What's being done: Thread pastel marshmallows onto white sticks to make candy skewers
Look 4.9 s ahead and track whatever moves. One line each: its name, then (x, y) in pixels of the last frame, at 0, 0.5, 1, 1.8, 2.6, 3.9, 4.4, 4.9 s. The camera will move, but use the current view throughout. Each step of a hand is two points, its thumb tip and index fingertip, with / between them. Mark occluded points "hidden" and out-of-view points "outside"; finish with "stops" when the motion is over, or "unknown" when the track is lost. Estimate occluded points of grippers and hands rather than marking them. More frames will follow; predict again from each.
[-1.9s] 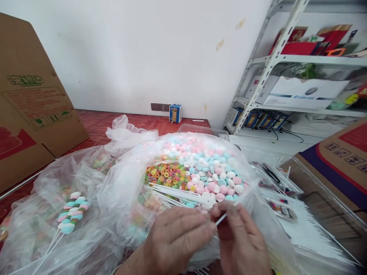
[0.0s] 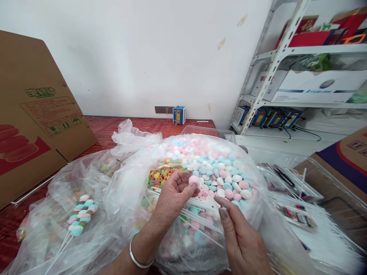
white stick: (213, 199) (207, 205) (207, 206) (206, 207) (179, 183) (184, 187) (187, 188) (269, 220)
pink marshmallow: (194, 181) (193, 180) (196, 184) (201, 194) (175, 181) (180, 184) (183, 182) (268, 209)
orange gummy ring: hidden hidden hidden hidden hidden (170, 176) (180, 175) (265, 198)
left hand: (199, 182)/(192, 178) (199, 185)/(193, 177) (200, 187)/(198, 180) (201, 199)/(205, 194) (164, 183)/(166, 181) (172, 175)/(173, 169) (182, 180)/(183, 170) (216, 191)/(223, 187)
right hand: (220, 212)/(213, 198) (218, 230)/(209, 212) (216, 228)/(205, 216) (210, 224)/(201, 210) (198, 196)/(187, 194) (199, 199)/(190, 193) (192, 198)/(185, 195) (268, 232)/(258, 220)

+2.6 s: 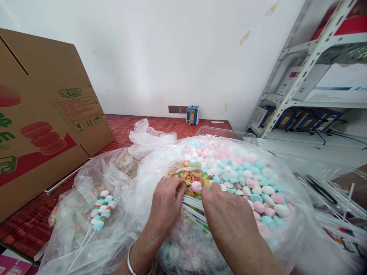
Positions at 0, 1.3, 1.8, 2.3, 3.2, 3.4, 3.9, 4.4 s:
white stick: (201, 189) (206, 195) (210, 196) (321, 249) (270, 209) (262, 204) (252, 221) (245, 223)
pink marshmallow: (196, 186) (201, 190) (205, 189) (318, 236) (262, 194) (255, 189) (246, 213) (240, 214)
orange gummy ring: hidden (191, 181) (203, 181) (313, 221) (258, 184) (251, 180) (241, 204) (233, 204)
pink and white marshmallow: hidden hidden hidden hidden (254, 206) (254, 208) (227, 188) (226, 190)
left hand: (183, 187)/(185, 185) (194, 181)/(194, 173) (206, 187)/(205, 176) (243, 202)/(251, 199) (259, 206)/(262, 201) (265, 220)/(262, 203) (234, 196)/(227, 181) (231, 197)/(227, 185)
right hand: (224, 207)/(210, 202) (224, 210)/(213, 201) (218, 209)/(207, 203) (322, 265)/(302, 246) (262, 210)/(258, 212) (258, 209)/(255, 212) (264, 243)/(250, 229) (258, 245)/(242, 234)

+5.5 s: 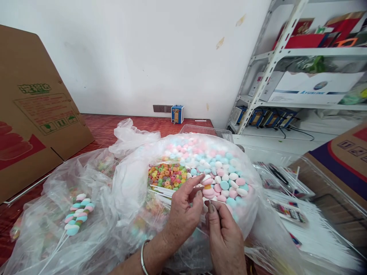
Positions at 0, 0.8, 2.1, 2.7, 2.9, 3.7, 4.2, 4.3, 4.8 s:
white stick: (209, 200) (205, 212) (191, 182) (198, 195) (199, 198) (210, 213) (248, 205) (240, 195) (229, 187)
pink marshmallow: (209, 193) (202, 209) (186, 180) (194, 191) (194, 193) (209, 205) (246, 195) (238, 186) (224, 178)
orange gummy ring: (208, 186) hidden (182, 177) (189, 187) (189, 188) (208, 199) (244, 187) (236, 179) (221, 172)
pink and white marshmallow: (207, 181) hidden (178, 175) (185, 183) (185, 184) (208, 193) (242, 181) (233, 174) (219, 167)
orange gummy ring: hidden hidden hidden (169, 176) (175, 178) (208, 188) (240, 174) (231, 167) (217, 162)
left hand: (201, 190)/(203, 175) (201, 184)/(203, 199) (165, 174)/(167, 177) (171, 172)/(170, 172) (177, 174)/(173, 175) (210, 189)/(209, 189) (216, 180)/(217, 181) (215, 180)/(217, 179) (216, 183)/(218, 180)
right hand: (209, 208)/(203, 208) (201, 224)/(200, 204) (198, 185)/(195, 192) (201, 198)/(196, 200) (202, 202)/(195, 202) (211, 216)/(201, 223) (243, 204)/(236, 209) (235, 197)/(230, 199) (226, 190)/(226, 192)

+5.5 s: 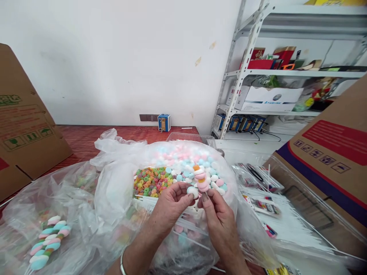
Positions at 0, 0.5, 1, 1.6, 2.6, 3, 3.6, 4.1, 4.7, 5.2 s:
white stick: (206, 194) (205, 220) (201, 221) (189, 218) hidden hidden outside stops
pink marshmallow: (204, 186) (202, 214) (199, 213) (187, 210) hidden hidden (52, 266) stops
orange gummy ring: (201, 180) (199, 206) (196, 206) (183, 203) hidden hidden (58, 257) stops
pink and white marshmallow: (200, 174) (193, 200) (192, 199) (179, 197) hidden hidden (62, 250) stops
orange gummy ring: (196, 167) (189, 194) (189, 192) (177, 191) hidden hidden (65, 243) stops
blue and white marshmallow: (193, 192) (182, 181) (185, 184) (176, 184) (90, 217) (70, 237) stops
white stick: hidden hidden hidden hidden hidden hidden (165, 196) (206, 183) (190, 170) (188, 185)
left hand: (197, 193)/(195, 189) (186, 184)/(183, 175) (188, 189)/(186, 179) (171, 175)/(176, 179) (79, 214)/(99, 198) (74, 233)/(72, 235) (143, 223)/(149, 216) (173, 183)/(179, 184) (179, 191)/(181, 194) (186, 194)/(183, 193)
right hand: (204, 196)/(198, 195) (207, 229)/(200, 219) (203, 230)/(194, 221) (189, 224)/(183, 213) (140, 260)/(133, 241) (180, 207)/(179, 206) (180, 204)/(176, 203) (204, 195)/(204, 193) (199, 178)/(191, 177) (189, 189)/(188, 191)

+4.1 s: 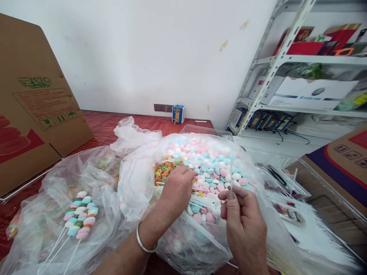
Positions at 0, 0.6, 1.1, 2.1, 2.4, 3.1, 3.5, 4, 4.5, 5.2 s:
white stick: (231, 180) (209, 165) (209, 180) (198, 187) (201, 192) (206, 201) (201, 187) hidden hidden (194, 175)
pink and blue marshmallow: hidden hidden (204, 188) (191, 170) (194, 174) (205, 192) (197, 183) (193, 178) (191, 172) (190, 173)
left hand: (192, 176)/(198, 177) (197, 185)/(199, 187) (209, 189)/(204, 187) (196, 169)/(190, 166) (197, 173)/(193, 170) (202, 198)/(211, 190) (175, 174)/(180, 174) (177, 178)/(180, 179) (176, 179)/(179, 178) (176, 175)/(179, 173)
right hand: (230, 193)/(227, 190) (219, 174)/(210, 172) (209, 184)/(209, 186) (206, 210)/(199, 188) (204, 207)/(195, 192) (207, 201)/(198, 201) (211, 199)/(205, 189) (205, 185)/(203, 187) (205, 179)/(199, 180) (204, 182)/(199, 184)

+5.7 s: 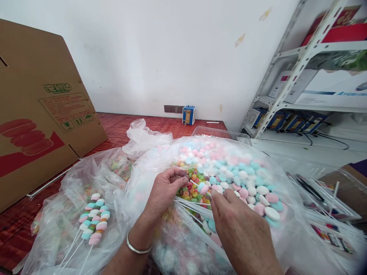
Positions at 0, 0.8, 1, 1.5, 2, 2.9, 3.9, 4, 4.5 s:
white stick: (208, 193) (216, 198) (215, 204) (211, 209) (221, 212) (250, 198) hidden hidden (249, 216)
pink and blue marshmallow: (203, 188) (211, 192) (210, 199) (206, 203) (216, 205) (250, 188) (249, 205) (248, 206) (245, 201)
orange gummy ring: hidden hidden hidden (191, 189) (215, 196) hidden (247, 196) (246, 198) hidden
white marshmallow: hidden hidden hidden hidden hidden hidden (242, 229) (244, 230) (236, 223)
left hand: (188, 179)/(187, 175) (189, 185)/(194, 186) (185, 184)/(192, 183) (190, 186)/(193, 186) (212, 200)/(215, 188) (213, 191)/(218, 189) (248, 238)/(243, 227) (247, 237)/(242, 226) (240, 226)/(234, 216)
right hand: (222, 202)/(216, 203) (222, 209)/(219, 214) (226, 219)/(220, 214) (219, 222)/(215, 216) (232, 234)/(219, 209) (251, 199)/(249, 203) (252, 217)/(248, 225) (250, 221)/(252, 230) (235, 218)/(234, 219)

